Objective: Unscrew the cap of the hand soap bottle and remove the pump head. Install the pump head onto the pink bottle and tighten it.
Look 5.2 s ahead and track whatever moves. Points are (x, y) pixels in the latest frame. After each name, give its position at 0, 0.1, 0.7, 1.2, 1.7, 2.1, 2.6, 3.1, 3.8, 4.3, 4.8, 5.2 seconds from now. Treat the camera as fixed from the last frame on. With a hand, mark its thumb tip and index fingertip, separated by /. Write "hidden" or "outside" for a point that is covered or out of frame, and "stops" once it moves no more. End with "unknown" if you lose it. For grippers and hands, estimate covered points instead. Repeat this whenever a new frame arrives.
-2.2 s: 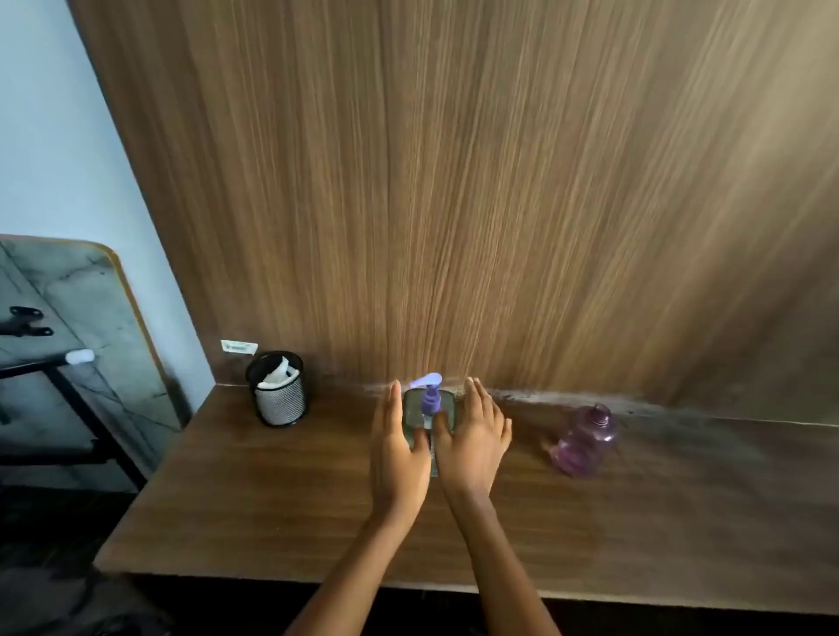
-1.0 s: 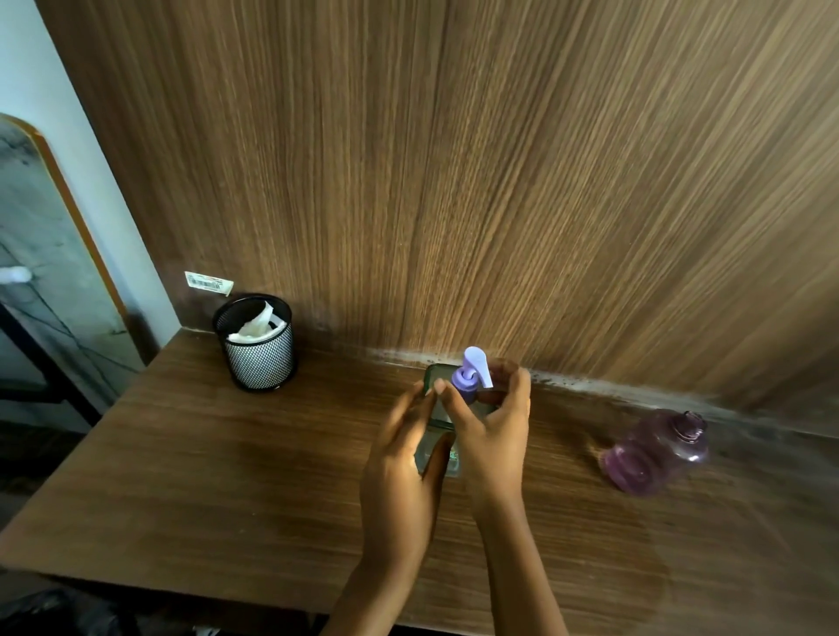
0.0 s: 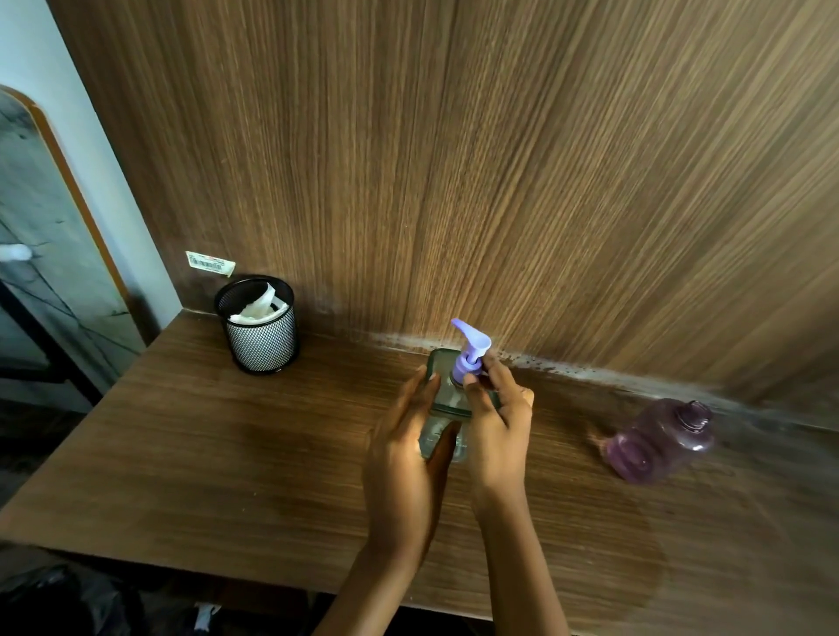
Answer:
purple pump head: (469, 351) (470, 350) (472, 353) (476, 352) (479, 350) (478, 351) (475, 350) (472, 349) (474, 342) (742, 317) outside outside
left hand: (450, 425)/(431, 371) (453, 425)/(433, 373) (451, 426)/(432, 372) (451, 426)/(432, 369) (450, 422)/(435, 369) (451, 425)/(434, 371) (456, 425)/(432, 370) (459, 422)/(436, 371) (452, 427)/(435, 369) (481, 411)/(460, 359) (571, 484)/(602, 447) (553, 478)/(603, 454)
right hand: (465, 376)/(469, 348) (454, 371)/(482, 331) (457, 369)/(462, 353) (447, 359)/(472, 353) (446, 364)/(481, 344) (458, 367)/(471, 358) (441, 363)/(478, 359) (453, 375)/(469, 344) (456, 355)/(463, 335) (718, 326)/(727, 303) outside outside

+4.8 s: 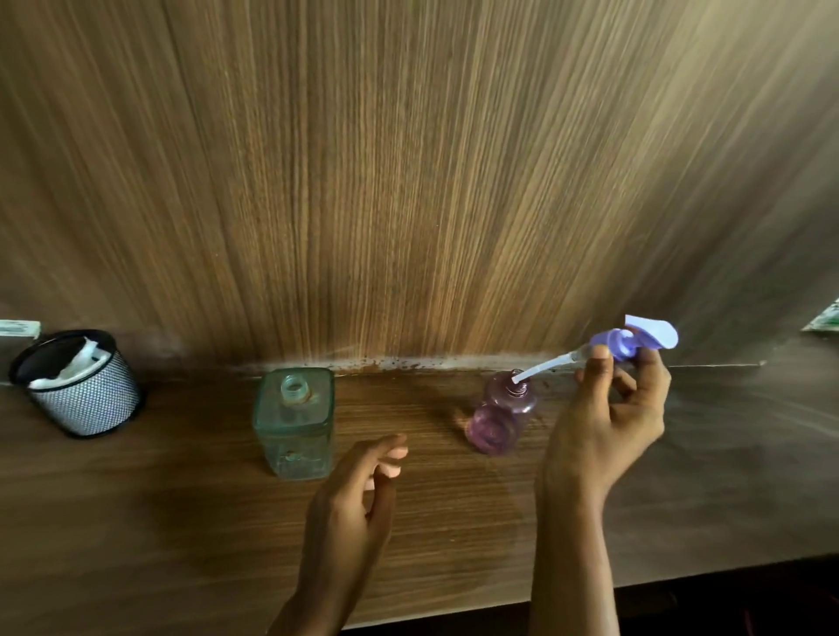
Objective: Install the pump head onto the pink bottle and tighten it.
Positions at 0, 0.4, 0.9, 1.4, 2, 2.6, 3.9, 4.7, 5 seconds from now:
purple pump head: (619, 342) (602, 346) (522, 355) (509, 367) (410, 415) (416, 418) (420, 418) (414, 423) (409, 422)
pink round bottle: (502, 412) (502, 412) (502, 412) (489, 412) (394, 461) (401, 462) stops
left hand: (393, 473)/(413, 431) (390, 470)/(416, 437) (393, 483)/(420, 458) (394, 474)/(413, 447) (427, 489)/(403, 431) (433, 495)/(391, 441) stops
right hand: (608, 345)/(631, 330) (588, 349)/(598, 337) (512, 378)/(523, 354) (469, 405)/(511, 363) (370, 472)/(410, 423) (397, 444)/(409, 430) (379, 452)/(410, 416) (395, 463)/(394, 392) (397, 465)/(403, 428)

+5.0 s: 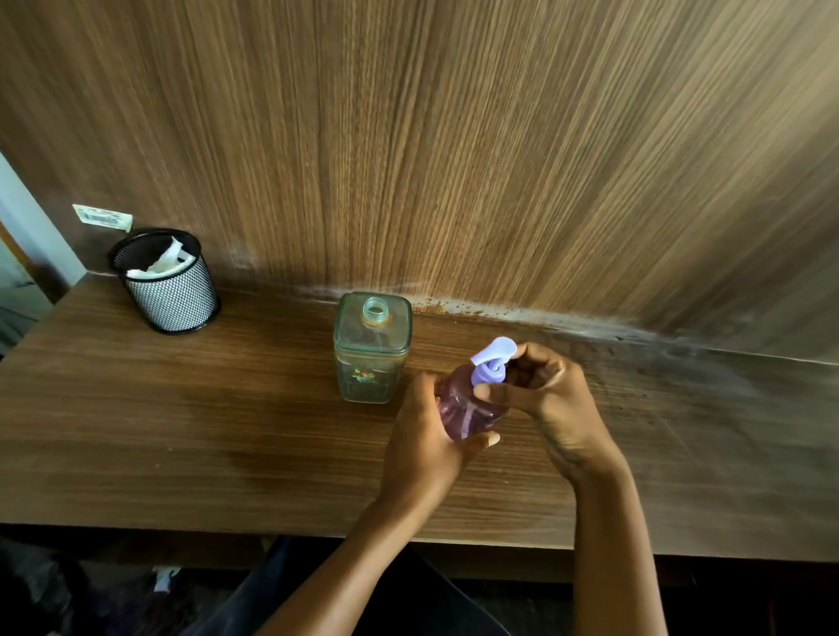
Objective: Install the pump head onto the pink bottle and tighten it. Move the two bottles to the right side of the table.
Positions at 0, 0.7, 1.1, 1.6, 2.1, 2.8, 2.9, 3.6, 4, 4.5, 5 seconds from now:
green square soap bottle: (371, 348) (371, 348) (371, 348) (371, 348) (371, 348) (371, 348) (371, 348) (371, 348) (371, 348) (374, 341) (326, 335)
purple pump head: (493, 361) (494, 356) (494, 355) (495, 357) (499, 357) (504, 359) (504, 360) (597, 365) (598, 373) stops
pink round bottle: (469, 403) (468, 402) (468, 402) (469, 403) (473, 409) (467, 410) (468, 410) (555, 414) (559, 419) (557, 417) (558, 411)
left hand: (503, 437)/(454, 382) (505, 434)/(452, 386) (503, 437)/(451, 382) (504, 440)/(449, 391) (513, 454)/(468, 379) (504, 425)/(472, 379) (507, 428)/(471, 377) (444, 400)/(448, 361) (455, 370)/(463, 344) (406, 356)/(338, 293) (360, 344)/(289, 290)
right hand: (476, 400)/(484, 366) (471, 408)/(478, 367) (464, 401)/(478, 356) (471, 398)/(477, 367) (455, 387)/(474, 354) (479, 366)/(491, 395) (471, 359)/(493, 387) (545, 385)/(576, 373) (541, 399)/(641, 354) (555, 394)/(622, 347) (533, 412)/(625, 354)

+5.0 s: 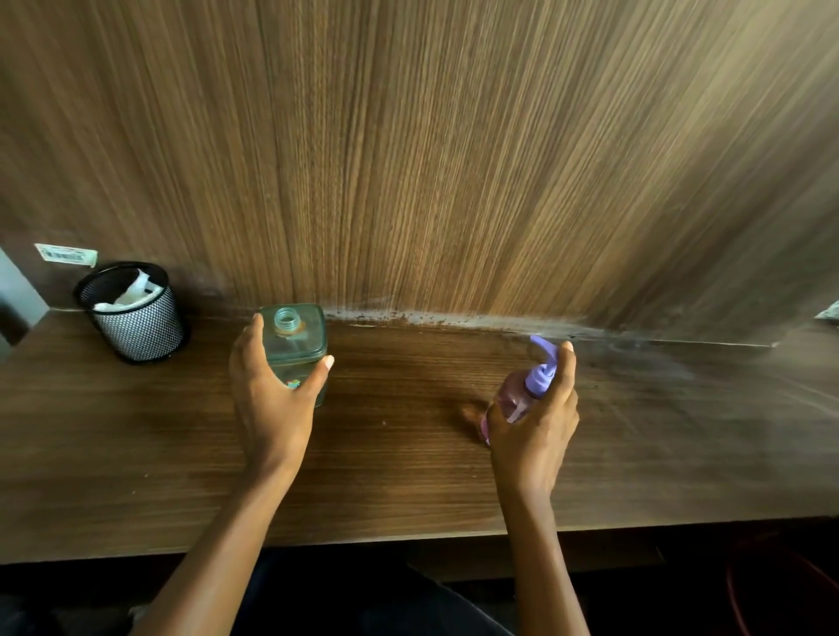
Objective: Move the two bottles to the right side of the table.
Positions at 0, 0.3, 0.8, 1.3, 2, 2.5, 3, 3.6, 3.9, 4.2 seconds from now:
purple pump head: (543, 368) (541, 366) (541, 368) (541, 364) (495, 363) (555, 364) (550, 364) (498, 390) (516, 389) (551, 382)
pink round bottle: (513, 404) (510, 402) (509, 402) (508, 404) (485, 398) (529, 407) (526, 407) (485, 425) (495, 430) (515, 428)
right hand: (492, 407)/(565, 347) (491, 406)/(564, 348) (496, 403)/(553, 354) (481, 410)/(570, 339) (458, 411)/(500, 341) (518, 406)/(576, 340) (531, 394)/(562, 349) (468, 437)/(500, 364) (479, 437)/(526, 362) (507, 422)/(577, 354)

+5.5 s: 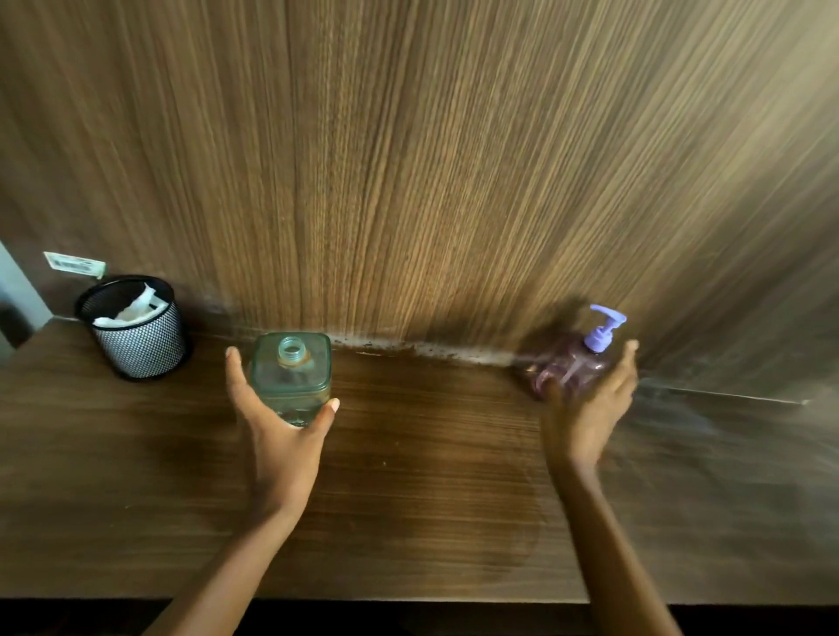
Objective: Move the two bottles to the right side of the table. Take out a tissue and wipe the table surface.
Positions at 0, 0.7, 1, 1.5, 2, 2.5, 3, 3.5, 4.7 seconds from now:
green square soap bottle: (291, 380) (315, 379) (372, 370) (605, 421) (598, 406) stops
white tissue: (135, 309) (135, 309) (135, 309) (135, 309) (135, 309) (135, 309) (135, 309) (138, 309) (344, 427)
left hand: (337, 403)/(237, 346) (302, 376)/(330, 375) (303, 432)/(298, 346) (337, 424)/(364, 386) (343, 423)/(371, 396) (306, 405)/(329, 377) (92, 407)/(90, 384) (75, 407)/(61, 380) (326, 407)/(329, 412)
right hand: (551, 375)/(627, 345) (270, 406)/(350, 349) (341, 381)/(413, 344) (578, 428)/(665, 412) (574, 417)/(661, 395) (422, 414)/(448, 377) (188, 375)/(198, 359) (158, 291)/(134, 288) (368, 388)/(365, 380)

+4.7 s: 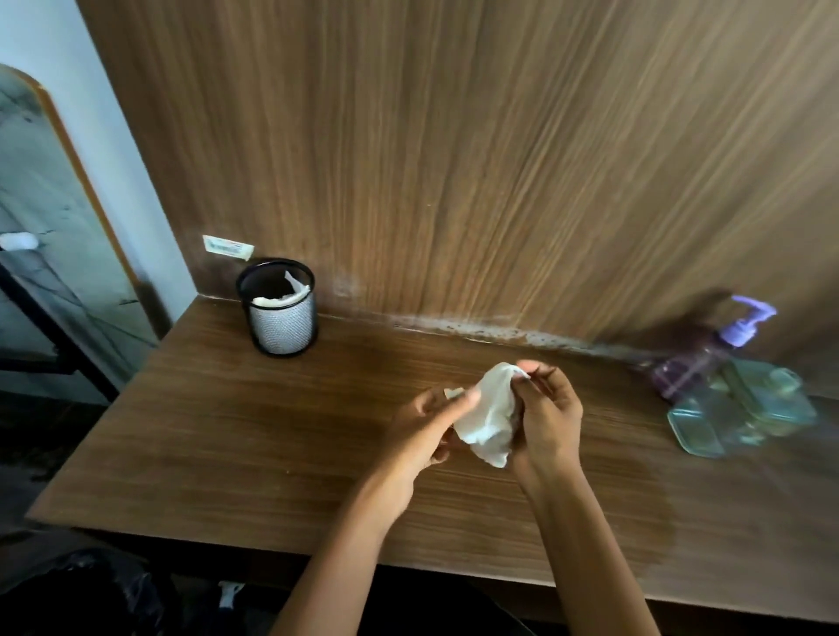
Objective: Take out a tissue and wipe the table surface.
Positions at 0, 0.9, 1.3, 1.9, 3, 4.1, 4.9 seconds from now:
white tissue: (489, 413) (564, 468) (527, 478) (601, 447) (525, 403) (427, 376) (439, 406)
left hand: (477, 393)/(473, 398) (531, 416)/(526, 416) (474, 399)/(484, 398) (432, 371)/(443, 364) (356, 359)/(365, 346) (348, 355)/(356, 343) (359, 361)/(369, 349)
right hand: (509, 376)/(515, 369) (613, 430)/(612, 403) (542, 444)/(546, 417) (548, 423)/(592, 403) (471, 399)/(494, 361) (373, 393)/(383, 346) (381, 425)/(390, 380)

